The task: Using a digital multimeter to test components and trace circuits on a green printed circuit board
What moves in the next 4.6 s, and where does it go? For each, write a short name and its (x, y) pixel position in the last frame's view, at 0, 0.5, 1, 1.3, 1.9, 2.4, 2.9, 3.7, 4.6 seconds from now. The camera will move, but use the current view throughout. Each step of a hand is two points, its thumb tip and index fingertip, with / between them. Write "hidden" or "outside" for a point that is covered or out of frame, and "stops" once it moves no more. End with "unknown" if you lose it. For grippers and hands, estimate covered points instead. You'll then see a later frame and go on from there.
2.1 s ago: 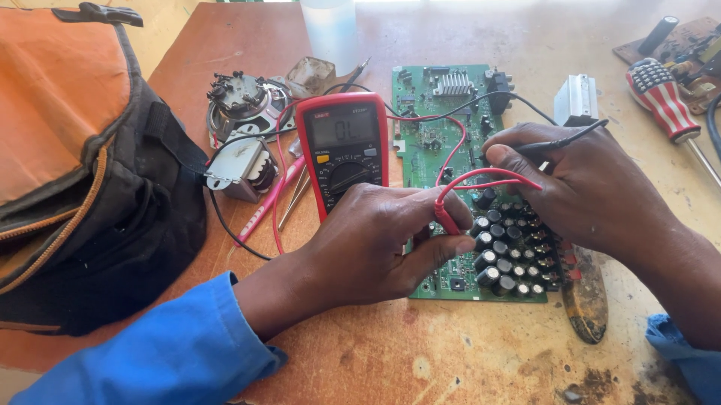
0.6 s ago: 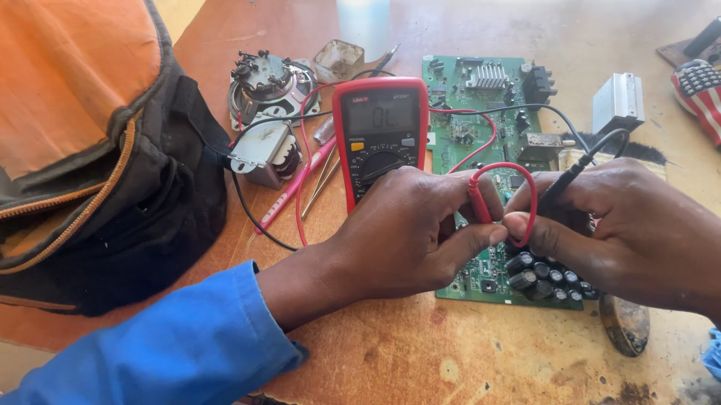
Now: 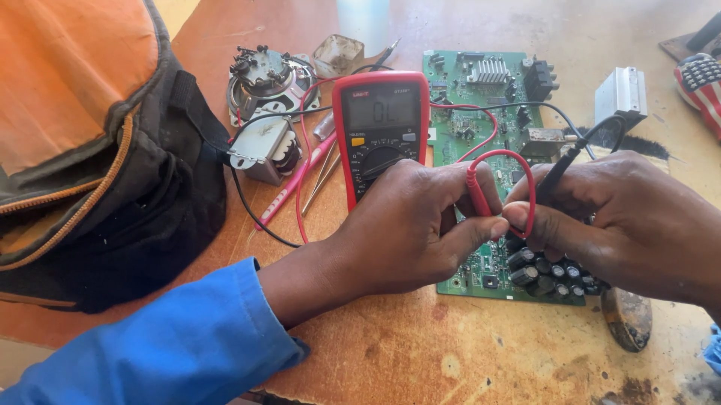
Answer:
red multimeter probe: (480, 200) (480, 198) (478, 195) (480, 197) (477, 194) (450, 164) (461, 203) (465, 200) (462, 160)
black multimeter probe: (552, 180) (546, 175) (564, 162) (554, 169) (558, 165) (597, 119) (601, 121) (601, 122) (581, 150)
left hand: (501, 225)/(484, 225) (502, 224)/(487, 223) (503, 220)/(487, 213) (503, 223)/(485, 213) (500, 216)/(485, 210) (488, 178)/(457, 185) (495, 215)/(461, 222) (495, 211)/(476, 210) (485, 184)/(459, 187)
right hand: (510, 215)/(512, 230) (505, 212)/(533, 246) (521, 188)/(534, 211) (509, 199)/(519, 220) (512, 191)/(523, 219) (577, 115)/(574, 126) (573, 120)/(565, 148) (565, 131)/(563, 140) (545, 155)/(531, 149)

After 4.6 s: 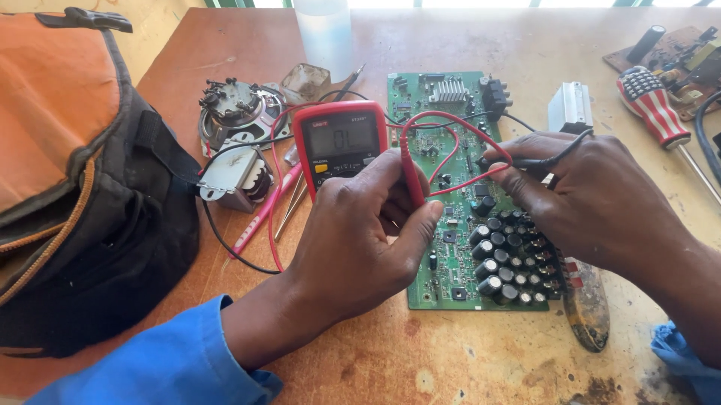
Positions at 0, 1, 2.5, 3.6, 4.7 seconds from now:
red multimeter probe: (413, 183) (425, 195) (422, 206) (422, 202) (432, 220)
black multimeter probe: (530, 164) (522, 162) (597, 119) (561, 142) (563, 142)
left hand: (437, 205)/(412, 209) (441, 221)/(424, 210) (431, 227)/(419, 220) (434, 220)/(425, 212) (446, 243)/(429, 238)
right hand: (497, 171)/(487, 165) (499, 167)/(485, 165) (573, 104)/(572, 152) (535, 143)/(561, 178) (536, 143)/(566, 179)

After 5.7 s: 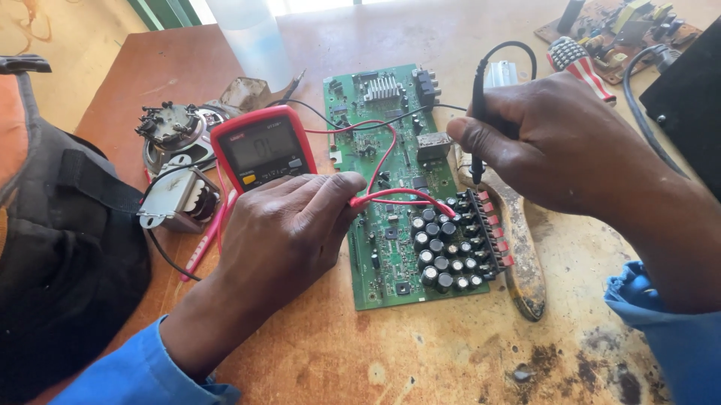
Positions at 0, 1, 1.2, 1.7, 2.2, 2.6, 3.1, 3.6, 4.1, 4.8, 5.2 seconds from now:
red multimeter probe: (355, 205) (348, 202) (350, 202) (346, 201) (343, 200) (353, 203) (353, 199) (336, 187) (371, 186) (394, 186) (399, 192)
black multimeter probe: (478, 121) (478, 120) (479, 122) (490, 110) (480, 104) (477, 102) (481, 100) stops
left hand: (364, 201)/(359, 184) (364, 217)/(348, 214) (362, 218)/(348, 213) (360, 215)/(348, 209) (374, 225)/(351, 212) (379, 233)/(358, 217) (382, 232)/(361, 213) (359, 199)/(351, 205) (357, 177)/(379, 148) (364, 178)/(382, 169) (372, 179)/(387, 166)
right hand: (448, 129)/(522, 155) (449, 127)/(527, 156) (450, 128)/(526, 153) (467, 105)/(469, 125) (455, 112)/(464, 121) (454, 104)/(454, 130) (456, 100)/(453, 125) (454, 103)/(456, 126) (454, 103)/(452, 123) (456, 104)/(455, 126) (454, 101)/(456, 130)

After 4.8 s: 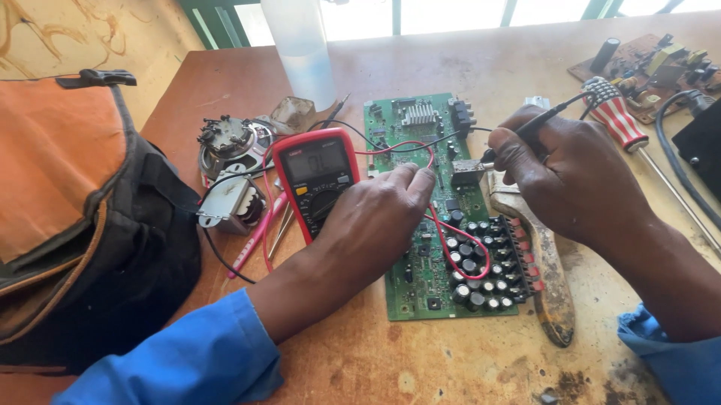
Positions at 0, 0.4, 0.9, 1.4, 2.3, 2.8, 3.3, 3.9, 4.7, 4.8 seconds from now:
red multimeter probe: (430, 207) (434, 213) (433, 214) (374, 162) (352, 161) (299, 133) (218, 111) (151, 72) (378, 209) (403, 225)
black multimeter probe: (522, 133) (522, 134) (520, 135) (527, 140) (375, 144) (324, 106) (296, 127) (254, 116) (438, 182) (459, 200)
green printed circuit board: (437, 200) (437, 200) (437, 200) (437, 200) (437, 200) (437, 200) (449, 190) (472, 210) (473, 228) (473, 228)
left hand: (402, 197)/(419, 190) (409, 198)/(424, 188) (414, 198)/(423, 191) (382, 143)/(384, 149) (359, 141)/(358, 142) (293, 112)/(299, 102) (250, 114)/(271, 108) (203, 96)/(230, 88) (444, 217)/(445, 161) (458, 234)/(460, 180)
right hand: (497, 136)/(493, 156) (495, 133)/(493, 160) (493, 137)/(491, 155) (493, 139)/(479, 133) (500, 189)/(508, 177) (482, 175)/(465, 136) (486, 161)/(473, 144) (451, 153)/(433, 146) (482, 227)/(420, 207) (446, 247)/(428, 239)

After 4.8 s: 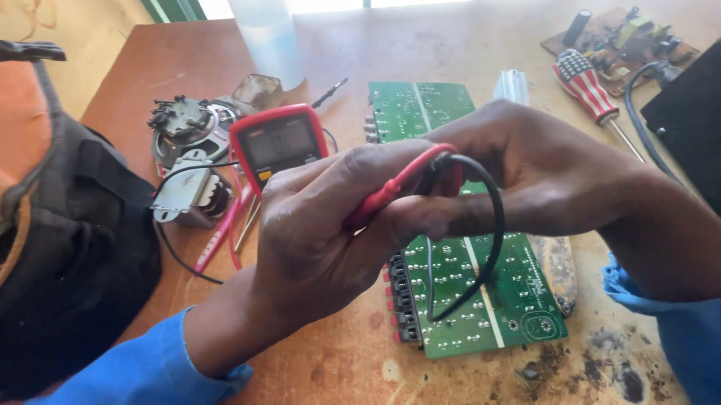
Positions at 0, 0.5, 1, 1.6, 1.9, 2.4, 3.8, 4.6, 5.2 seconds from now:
red multimeter probe: (372, 206) (344, 197) (327, 132) (384, 240) (381, 239) (379, 248) (372, 257) (374, 257) (393, 265)
black multimeter probe: (433, 174) (471, 109) (550, 115) (520, 209) (511, 211) (508, 215) (505, 216) (510, 213) (518, 205)
left hand: (433, 212)/(433, 152) (351, 152)/(393, 185) (275, 102)/(335, 97) (422, 248)/(418, 253) (420, 250)/(407, 249) (417, 256)/(402, 257) (416, 270)/(407, 276) (415, 268)/(409, 274) (431, 280)/(428, 274)
right hand: (421, 227)/(401, 220) (457, 138)/(456, 140) (520, 124)/(535, 152) (489, 233)/(494, 246) (481, 231)/(469, 251) (485, 240)/(483, 251) (481, 245)/(481, 255) (482, 231)/(461, 250) (484, 252)/(481, 256)

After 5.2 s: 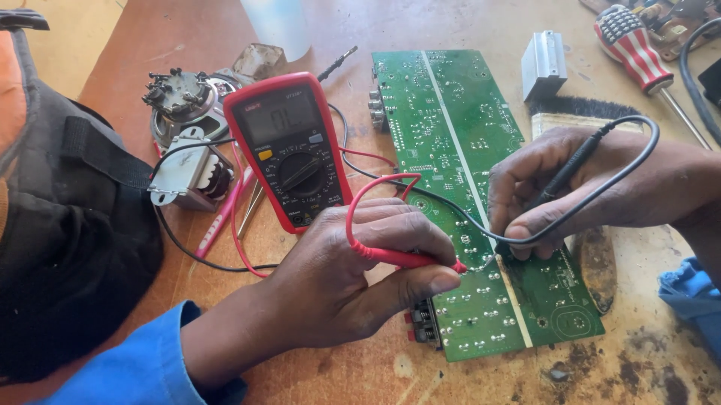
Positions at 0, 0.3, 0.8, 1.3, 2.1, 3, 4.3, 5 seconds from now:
black multimeter probe: (552, 189) (550, 190) (550, 188) (546, 185) (560, 202) (544, 195) (540, 211) (537, 214)
left hand: (454, 278)/(448, 269) (451, 271)/(447, 263) (454, 265)/(446, 265) (454, 268)/(443, 269) (454, 295)/(454, 287) (456, 281)/(448, 277) (456, 303)/(456, 297) (456, 303)/(454, 294)
right hand: (509, 242)/(505, 245) (507, 238)/(500, 243) (510, 237)/(501, 241) (507, 246)/(497, 246) (520, 272)/(517, 265) (503, 259)/(498, 260) (506, 280)/(500, 277) (500, 278)/(502, 280)

